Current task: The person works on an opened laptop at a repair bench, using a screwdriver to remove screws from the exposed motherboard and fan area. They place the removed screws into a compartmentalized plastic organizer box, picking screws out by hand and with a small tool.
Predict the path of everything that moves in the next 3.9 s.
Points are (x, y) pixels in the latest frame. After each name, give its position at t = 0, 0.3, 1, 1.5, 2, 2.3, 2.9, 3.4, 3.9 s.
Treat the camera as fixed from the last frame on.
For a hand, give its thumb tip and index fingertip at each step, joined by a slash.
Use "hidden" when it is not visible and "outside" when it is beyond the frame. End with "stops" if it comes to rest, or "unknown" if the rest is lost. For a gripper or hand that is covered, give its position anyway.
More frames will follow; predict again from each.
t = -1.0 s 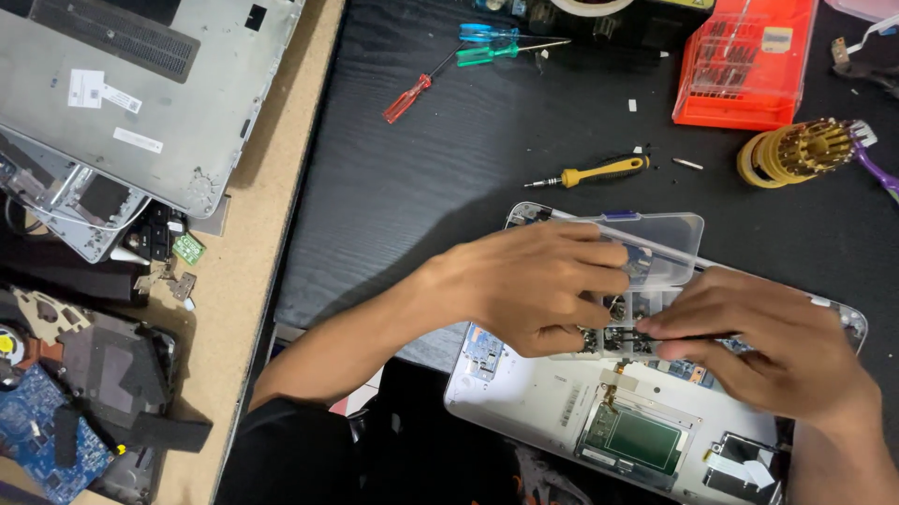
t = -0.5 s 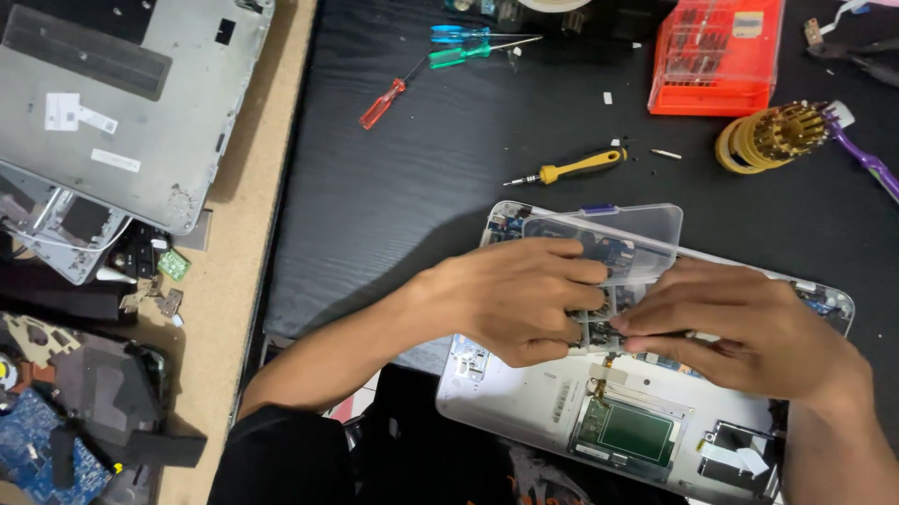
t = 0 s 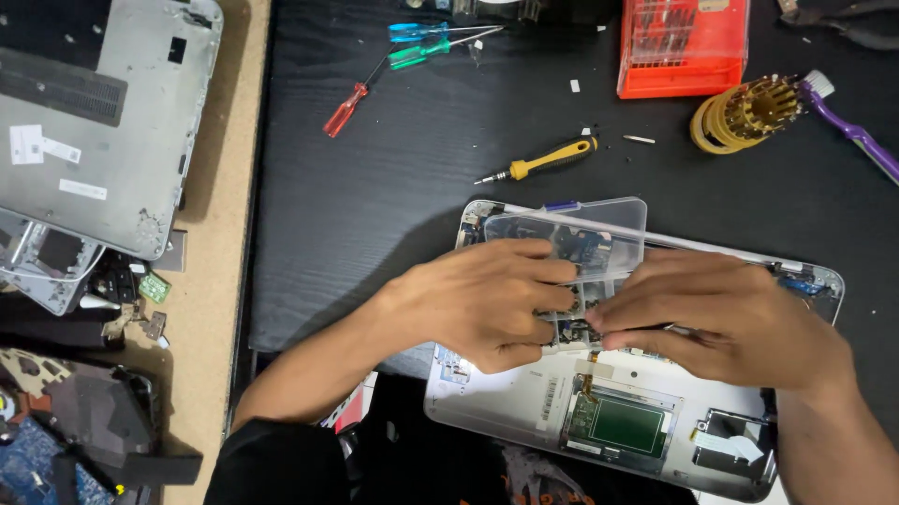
clear plastic screw organizer box with hinged lid: (565, 276) (565, 276) (564, 276) (564, 277) (564, 278) (564, 276) (568, 274) (566, 282) (573, 305)
thin metal tool: (671, 328) (672, 327) (665, 316) (651, 331) (662, 324) (655, 320) (660, 314) (650, 317) (644, 352)
left hand: (545, 341)/(510, 334) (547, 340)/(508, 332) (541, 341)/(507, 334) (541, 339)/(510, 335) (542, 339)/(507, 336) (539, 338)/(506, 336) (553, 314)/(526, 309) (562, 225)/(576, 190) (580, 257)/(596, 239)
right hand: (615, 354)/(593, 325) (614, 348)/(598, 323) (613, 342)/(599, 330) (611, 355)/(582, 336) (610, 354)/(590, 332) (604, 353)/(586, 333) (609, 344)/(589, 329) (602, 350)/(578, 333) (620, 372)/(589, 355)

